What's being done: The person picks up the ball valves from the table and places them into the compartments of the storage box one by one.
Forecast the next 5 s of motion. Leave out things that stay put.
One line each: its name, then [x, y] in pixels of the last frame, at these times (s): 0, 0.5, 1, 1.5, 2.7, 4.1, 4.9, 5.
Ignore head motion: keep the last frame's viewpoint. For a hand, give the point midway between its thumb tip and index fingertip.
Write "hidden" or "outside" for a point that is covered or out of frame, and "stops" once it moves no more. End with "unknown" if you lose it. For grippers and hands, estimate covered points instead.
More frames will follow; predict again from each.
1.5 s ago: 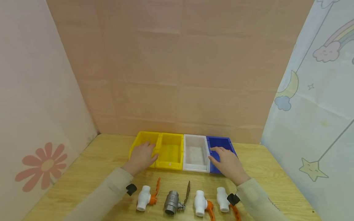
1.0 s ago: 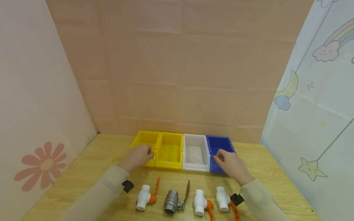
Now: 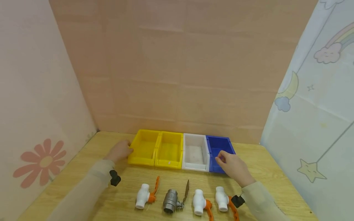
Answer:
white plastic ball valve with orange handle: [223, 200] [223, 200] [223, 200] [223, 200] [222, 198] [222, 195] [226, 168] [226, 165]
right hand: [221, 162] [221, 163] [218, 182] [220, 197] [222, 200] [223, 197] [226, 170] [226, 166]

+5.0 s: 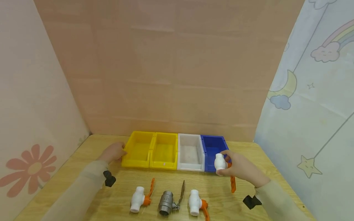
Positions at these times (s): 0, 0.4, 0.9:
white plastic ball valve with orange handle: [221, 164] [221, 153] [219, 143]
right hand: [221, 165] [221, 152] [221, 143]

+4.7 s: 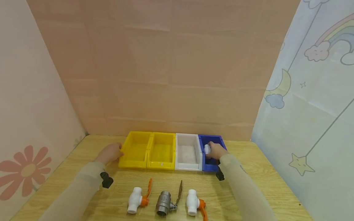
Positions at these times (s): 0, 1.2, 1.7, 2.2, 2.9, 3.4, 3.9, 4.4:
right hand: [211, 153] [212, 145] [212, 137] [201, 153] [192, 192] [192, 205] stops

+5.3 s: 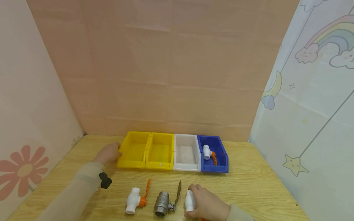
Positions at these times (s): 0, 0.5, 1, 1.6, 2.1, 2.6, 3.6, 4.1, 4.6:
white plastic ball valve with orange handle: [191, 203] [191, 202] [191, 202] [191, 202] [192, 201] [192, 200] [192, 173] [191, 153] [191, 141]
right hand: [189, 206] [189, 207] [189, 206] [189, 206] [189, 206] [190, 203] [189, 175] [188, 156] [189, 144]

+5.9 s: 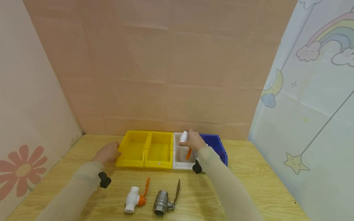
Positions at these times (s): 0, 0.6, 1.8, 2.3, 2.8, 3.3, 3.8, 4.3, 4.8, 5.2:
white plastic ball valve with orange handle: [185, 139] [183, 142] [181, 147] [180, 147] [179, 149] stops
right hand: [185, 139] [183, 143] [181, 150] [180, 152] [179, 152] [179, 153] [179, 153] [181, 146] [186, 146] [197, 156]

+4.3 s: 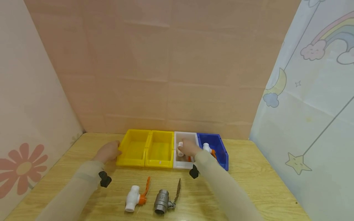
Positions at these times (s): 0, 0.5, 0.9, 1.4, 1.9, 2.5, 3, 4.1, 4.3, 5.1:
left hand: [120, 152] [120, 152] [120, 151] [120, 151] [120, 151] [120, 151] [121, 151] [175, 192] [177, 200] [172, 212]
right hand: [182, 145] [188, 145] [199, 156] [226, 154] [234, 154] [230, 155] stops

